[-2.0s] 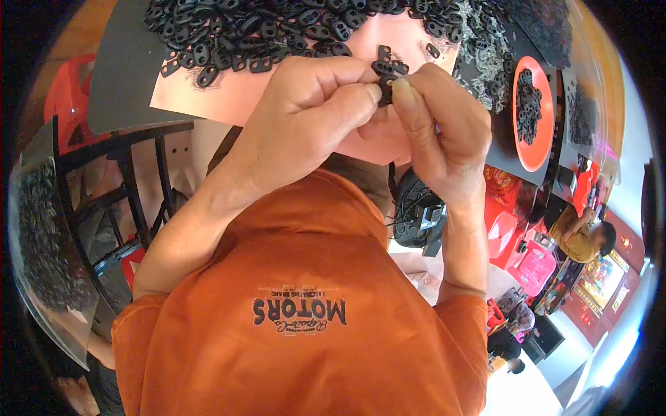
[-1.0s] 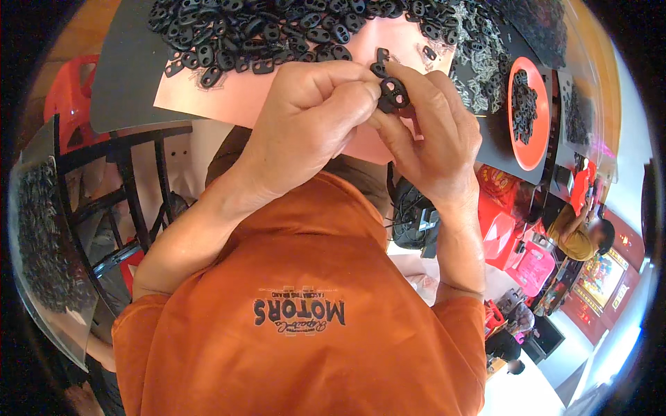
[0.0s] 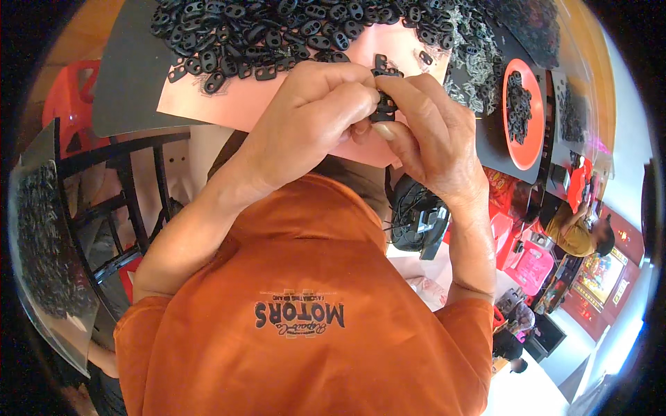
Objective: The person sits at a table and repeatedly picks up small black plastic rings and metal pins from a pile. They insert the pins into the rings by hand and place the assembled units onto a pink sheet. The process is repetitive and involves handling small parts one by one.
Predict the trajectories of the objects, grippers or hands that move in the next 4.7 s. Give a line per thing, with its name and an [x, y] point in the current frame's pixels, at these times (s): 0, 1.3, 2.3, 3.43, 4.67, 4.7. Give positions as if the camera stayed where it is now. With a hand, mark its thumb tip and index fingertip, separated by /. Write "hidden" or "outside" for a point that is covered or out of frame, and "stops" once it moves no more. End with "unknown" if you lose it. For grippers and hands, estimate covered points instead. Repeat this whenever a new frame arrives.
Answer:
black oval plastic cord lock: [384, 106] [383, 123] [379, 123] [383, 97] [382, 121] [384, 122]
left hand: [368, 92]/[362, 126] [373, 105]/[342, 136] [368, 110]/[363, 139] [379, 102]/[369, 114] [365, 108]/[382, 121] [365, 109]/[383, 121]
right hand: [371, 129]/[384, 84] [355, 147]/[388, 110] [373, 141]/[380, 109] [397, 90]/[387, 106] [392, 130]/[392, 102] [405, 128]/[396, 103]

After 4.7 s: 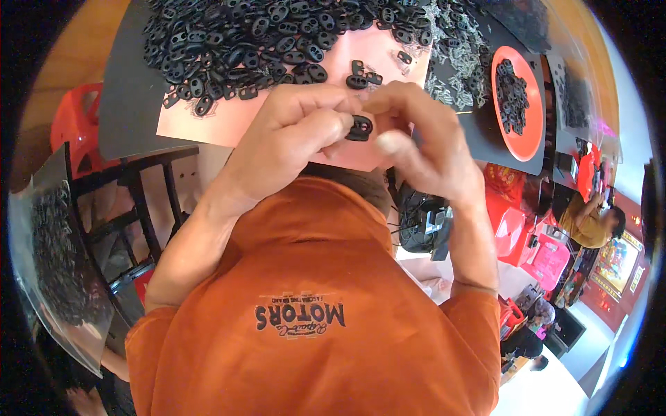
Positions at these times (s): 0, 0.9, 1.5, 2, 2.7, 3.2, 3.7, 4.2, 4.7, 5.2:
flat black two-hole plastic insert: [358, 67] [358, 67] [358, 67] [358, 67] [358, 67] [358, 67] [362, 45] [362, 73] [363, 108] [362, 151]
left hand: [339, 118]/[359, 128] [358, 133]/[344, 150] [360, 145]/[336, 154] [362, 144]/[335, 152] [361, 144]/[340, 152] [361, 143]/[343, 150] [362, 143]/[338, 150] [357, 123]/[344, 141] [340, 98]/[354, 130] [353, 152]/[361, 165]
right hand: [376, 133]/[373, 108] [530, 96]/[528, 98] [382, 75]/[387, 61] [385, 53]/[388, 36] [375, 47]/[374, 37] [372, 54]/[371, 42] [381, 58]/[375, 42] [377, 67]/[374, 54] [363, 130]/[363, 95] [376, 162]/[387, 134]

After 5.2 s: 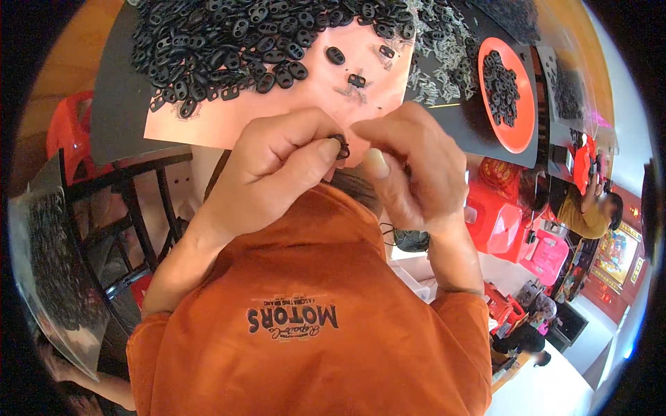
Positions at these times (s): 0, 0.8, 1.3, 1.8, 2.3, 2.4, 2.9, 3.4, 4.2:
flat black two-hole plastic insert: [341, 147] [347, 116] [345, 122] [339, 119] [340, 119] [339, 119] [335, 107] [340, 89] [341, 88]
left hand: [332, 149]/[341, 162] [334, 119]/[317, 133] [332, 122]/[326, 136] [327, 123]/[315, 134] [330, 122]/[319, 135] [330, 121]/[320, 136] [324, 108]/[326, 122] [330, 93]/[345, 101] [330, 96]/[348, 89]
right hand: [355, 157]/[364, 128] [396, 36]/[396, 27] [386, 31]/[385, 21] [388, 30]/[388, 23] [370, 25]/[372, 21] [368, 25]/[371, 19] [380, 55]/[381, 50] [360, 77]/[365, 80] [352, 72]/[351, 78]

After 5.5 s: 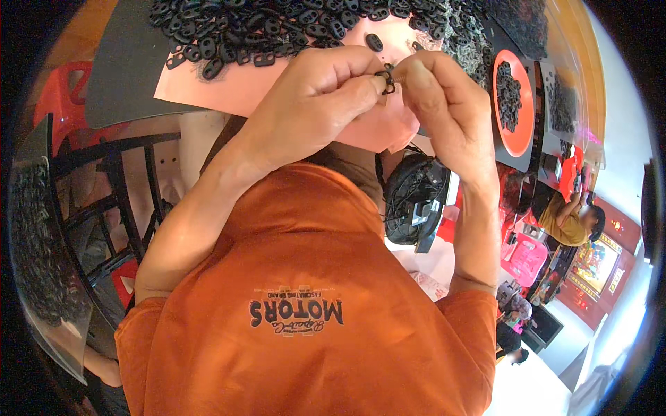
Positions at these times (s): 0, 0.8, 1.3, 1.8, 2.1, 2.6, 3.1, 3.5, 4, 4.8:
flat black two-hole plastic insert: [386, 82] [381, 97] [381, 96] [383, 98] [382, 97] [383, 101] [381, 100] [390, 99] [375, 76] [377, 87]
black oval plastic shell: [374, 43] [374, 43] [374, 43] [374, 43] [374, 43] [374, 43] [369, 45] [370, 55] [382, 66] [400, 84]
small metal spring: [394, 78] hidden hidden hidden hidden hidden [394, 100] [391, 87] [388, 70] [389, 85]
left hand: [378, 86]/[382, 98] [374, 97]/[373, 111] [377, 96]/[371, 112] [374, 96]/[355, 111] [374, 97]/[373, 110] [371, 102]/[368, 116] [369, 101]/[364, 116] [375, 100]/[375, 109] [366, 75]/[377, 88] [374, 82]/[369, 103]
right hand: [406, 77]/[405, 79] [389, 96]/[393, 89] [412, 31]/[409, 22] [410, 40]/[408, 33] [400, 37]/[402, 33] [385, 51]/[390, 34] [373, 46]/[381, 37] [379, 46]/[370, 40] [388, 82]/[379, 88] [409, 65]/[402, 97]

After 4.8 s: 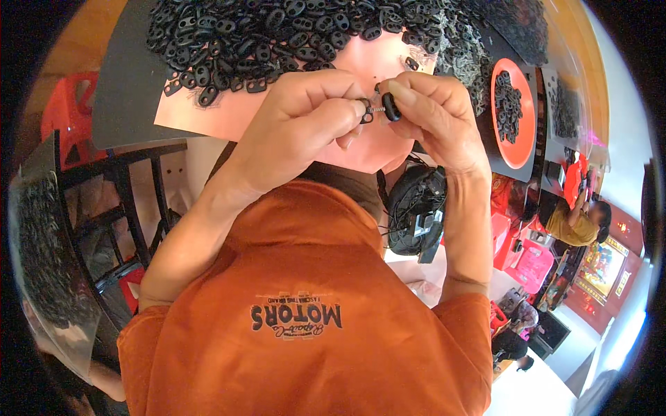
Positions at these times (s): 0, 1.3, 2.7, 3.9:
black oval plastic shell: [390, 106] [376, 99] [375, 123] [364, 126]
left hand: [361, 107]/[359, 127] [363, 104]/[359, 125] [358, 110]/[336, 134] [353, 115]/[327, 138]
right hand: [398, 86]/[392, 118] [380, 88]/[379, 106] [353, 143]/[385, 118] [349, 151]/[378, 126]

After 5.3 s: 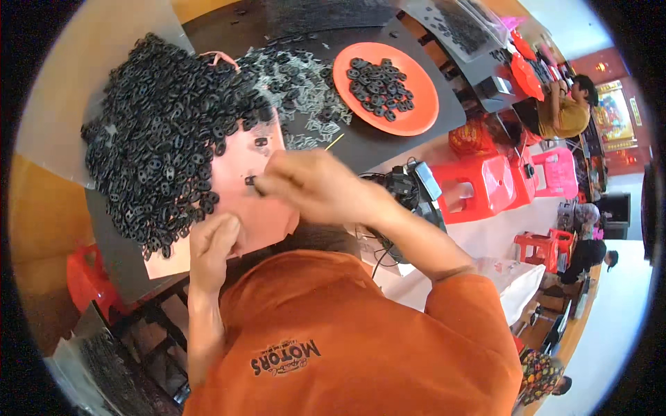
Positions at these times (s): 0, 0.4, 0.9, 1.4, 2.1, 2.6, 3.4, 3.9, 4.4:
small black rectangular plastic insert: [261, 141] [261, 141] [261, 141] [261, 141] [251, 137] [252, 142] [229, 190] [227, 211] hidden
left hand: [233, 224]/[238, 243] [235, 219]/[237, 246] [240, 217]/[236, 244] [253, 220]/[247, 245] [252, 226]/[239, 249] [254, 223]/[247, 249] [229, 198]/[237, 211] [214, 206]/[231, 218] [231, 225]/[234, 229]
right hand: [266, 186]/[273, 183] [387, 81]/[393, 91] [398, 94]/[398, 94] [287, 136]/[282, 130] [271, 141]/[272, 134] [275, 140]/[271, 137] [249, 200]/[246, 190] [236, 221]/[242, 206] [236, 219]/[247, 209]

